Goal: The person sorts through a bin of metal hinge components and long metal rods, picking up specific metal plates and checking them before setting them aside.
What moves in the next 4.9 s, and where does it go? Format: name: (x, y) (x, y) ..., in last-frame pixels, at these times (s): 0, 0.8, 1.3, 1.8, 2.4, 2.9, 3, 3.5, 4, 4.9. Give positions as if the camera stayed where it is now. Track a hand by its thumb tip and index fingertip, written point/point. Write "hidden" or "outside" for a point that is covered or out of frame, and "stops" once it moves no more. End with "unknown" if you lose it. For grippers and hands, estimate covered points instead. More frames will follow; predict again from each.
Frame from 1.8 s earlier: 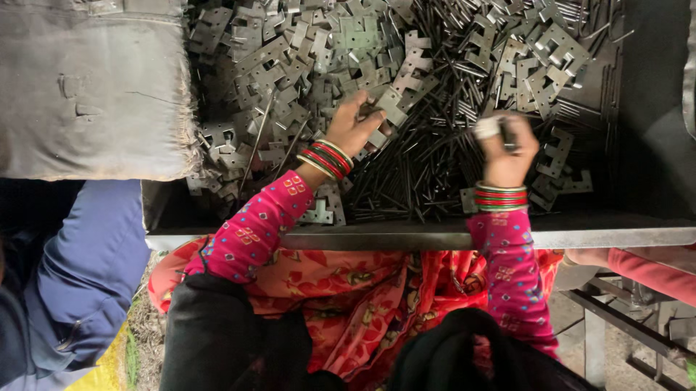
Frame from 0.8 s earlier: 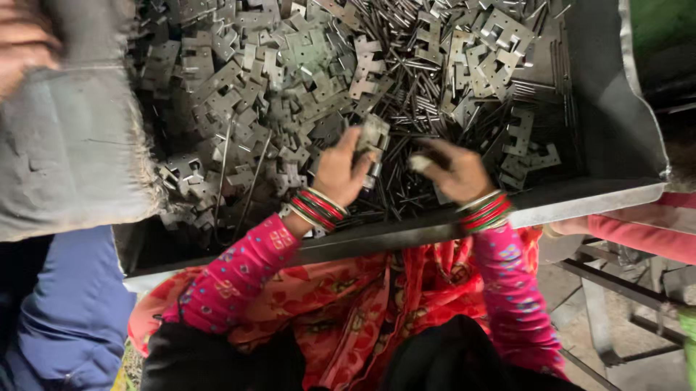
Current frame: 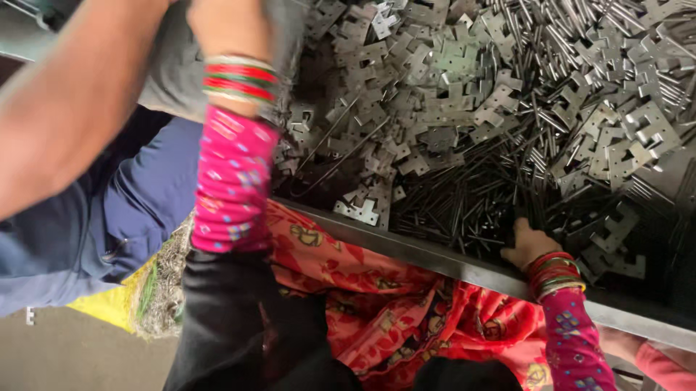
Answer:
notched steel hinge plate: (408, 103) (234, 28) (234, 28) (234, 28) (234, 28) (234, 28) (234, 28) hidden hidden hidden
notched steel hinge plate: hidden hidden (466, 139) (474, 127) (510, 151) (520, 150) (523, 155) (519, 164) (413, 115) (220, 25)
notched steel hinge plate: hidden hidden (695, 231) (539, 153) (561, 215) (529, 150) (531, 155) (524, 164) (420, 115) (226, 26)
left hand: (249, 4)/(251, 9) (425, 145)/(426, 140) (438, 164)/(443, 137) (454, 149)/(464, 126) (484, 165)/(491, 141) (466, 167)/(475, 143) (467, 171)/(479, 143) (469, 174)/(482, 149) (247, 18)/(248, 21) (435, 135)/(448, 114)
right hand: (503, 253)/(520, 231) (526, 220)/(541, 221) outside (522, 163)/(540, 153) (559, 191)/(545, 186) (517, 227)/(543, 227) (518, 248)/(538, 237) (507, 252)/(526, 231) (519, 230)/(531, 216) (665, 246)/(672, 247)

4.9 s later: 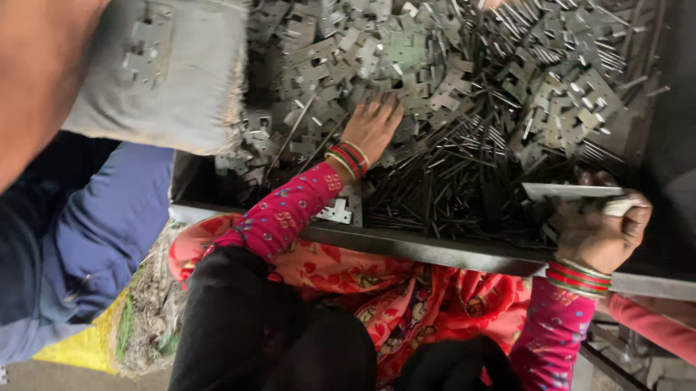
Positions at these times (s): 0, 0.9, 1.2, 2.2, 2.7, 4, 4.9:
notched steel hinge plate: hidden (408, 95) (416, 88) (436, 101) outside outside outside
notched steel hinge plate: (571, 192) (490, 158) (529, 157) hidden hidden hidden hidden
U-shaped metal rod: (302, 136) (302, 136) (302, 136) (302, 136) (302, 136) hidden (437, 115)
left hand: (390, 125)/(399, 103) (402, 124)/(402, 118) (391, 75)/(391, 68) (407, 118)/(411, 91) (250, 45)/outside (331, 130)/(317, 105) (455, 190)/(438, 153)
right hand: (610, 200)/(616, 200) (480, 172)/(493, 159) (502, 158)/(514, 152) (390, 237)/(397, 215) (388, 231)/(400, 228) (398, 227)/(411, 218) (420, 195)/(415, 187)

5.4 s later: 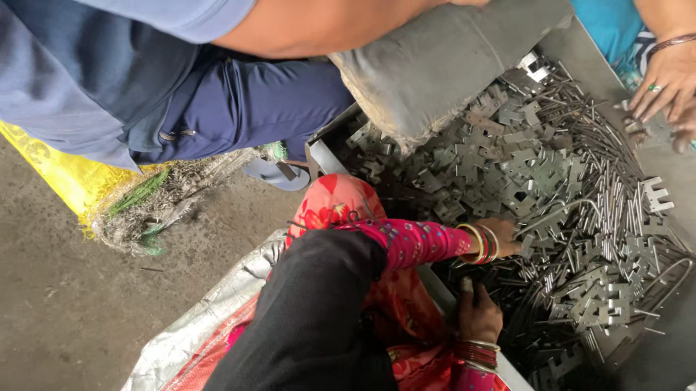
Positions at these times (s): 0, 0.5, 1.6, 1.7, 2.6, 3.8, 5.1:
U-shaped metal rod: (557, 219) (562, 234) (589, 260) (587, 259) (586, 279) (620, 334) (602, 373)
left hand: (520, 248)/(504, 238) (524, 250)/(520, 244) (550, 265)/(537, 248) (553, 263)/(541, 244) (547, 273)/(541, 254) (570, 317)/(595, 300) (541, 323)/(590, 333)
right hand: (466, 284)/(472, 284) (471, 278)/(478, 281) (479, 285)/(483, 284) (480, 282)/(484, 284) (484, 285)/(486, 294) outside outside

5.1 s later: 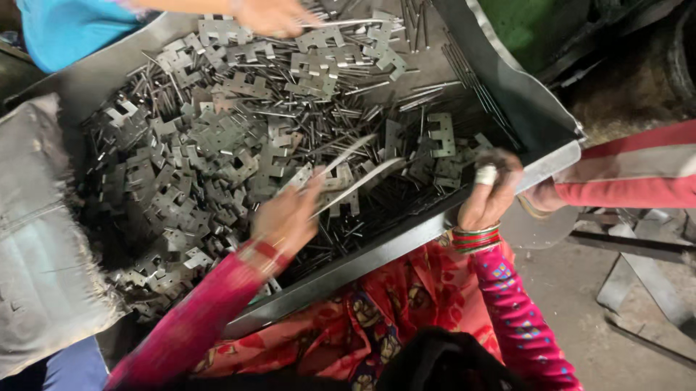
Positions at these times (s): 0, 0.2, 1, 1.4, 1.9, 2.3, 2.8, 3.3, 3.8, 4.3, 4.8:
U-shaped metal rod: (348, 174) (451, 150) (330, 194) (422, 171) (312, 208) (284, 227) (284, 230) (277, 222) (273, 224) (179, 218) (156, 252)
notched steel hinge plate: hidden hidden (420, 125) (420, 125) (420, 125) (420, 125) (420, 125) (420, 125) (397, 135) (380, 149) (341, 193)
left hand: (308, 220)/(316, 174) (415, 170)/(434, 140) (280, 233)/(298, 191) (422, 173)/(433, 150) (271, 242)/(285, 202) (261, 269)/(254, 236) (270, 262)/(258, 236) (265, 255)/(249, 229) (265, 261)/(248, 233) (196, 253)/(169, 249) (272, 239)/(273, 233)
right hand: (479, 166)/(482, 155) (501, 182)/(517, 157) (494, 169)/(502, 151) (486, 175)/(490, 158) (466, 167)/(471, 163) (433, 212)/(430, 192) (439, 210)/(425, 181) (387, 199)/(383, 186) (405, 151)/(401, 120) (386, 166)/(375, 147) (347, 205)/(349, 195)

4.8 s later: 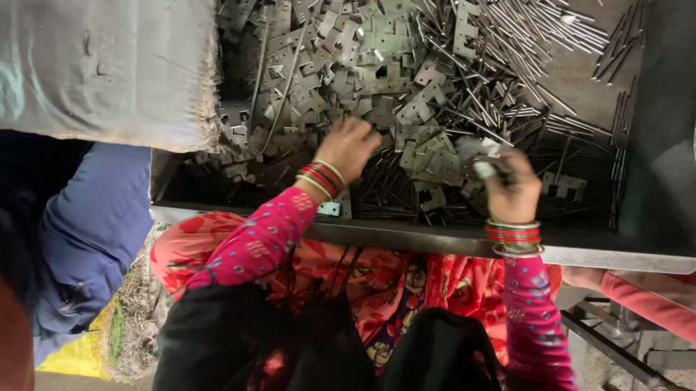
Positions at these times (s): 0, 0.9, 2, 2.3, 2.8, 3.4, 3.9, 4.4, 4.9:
notched steel hinge plate: (481, 152) (421, 150) hidden hidden hidden hidden hidden hidden hidden
notched steel hinge plate: hidden (356, 80) (166, 64) (114, 60) (114, 60) hidden hidden hidden hidden
notched steel hinge plate: hidden hidden hidden hidden (340, 75) (343, 71) (352, 59) (105, 66) (105, 66)
notched steel hinge plate: hidden hidden hidden (470, 152) (390, 162) (461, 140) (413, 153) hidden hidden
notched steel hinge plate: hidden hidden hidden hidden hidden hidden hidden (423, 147) (471, 169)
left hand: (364, 145)/(368, 140) (346, 65)/(342, 67) unknown
right hand: (476, 166)/(485, 159) (431, 154)/(424, 141) (454, 163)/(468, 150) (466, 158)/(481, 153) (374, 173)/(375, 156) (452, 127)/(451, 124) (409, 158)/(408, 139) (413, 177)/(425, 141) (510, 146)/(472, 140)

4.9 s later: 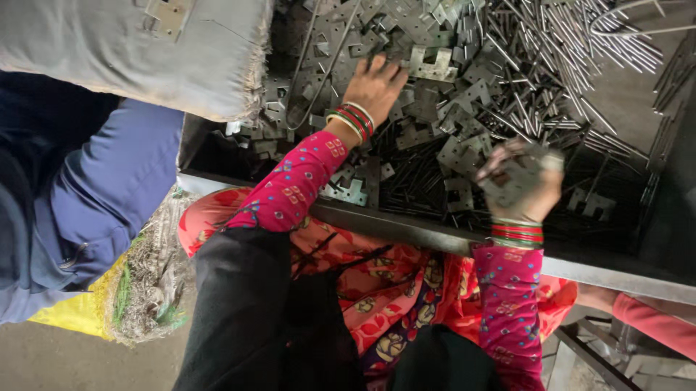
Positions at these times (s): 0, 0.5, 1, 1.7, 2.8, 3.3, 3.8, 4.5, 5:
notched steel hinge plate: hidden hidden (396, 89) (441, 164) (463, 169) (318, 91) (167, 9) hidden hidden
notched steel hinge plate: (515, 177) (393, 136) (420, 149) (467, 191) (458, 174) hidden hidden hidden hidden
left hand: (395, 86)/(405, 67) (393, 83)/(407, 54) (398, 119)/(399, 111) (426, 160)/(435, 141) (451, 184)/(453, 155) outside outside/(283, 4) (400, 112)/(405, 95) (433, 133)/(433, 109)
right hand: (562, 159)/(521, 148) (394, 161)/(394, 154) (411, 161)/(416, 145) (478, 168)/(470, 161) (476, 158)/(460, 150) (448, 177)/(462, 156) (437, 182)/(460, 158) (441, 166)/(449, 158) (406, 172)/(411, 164)

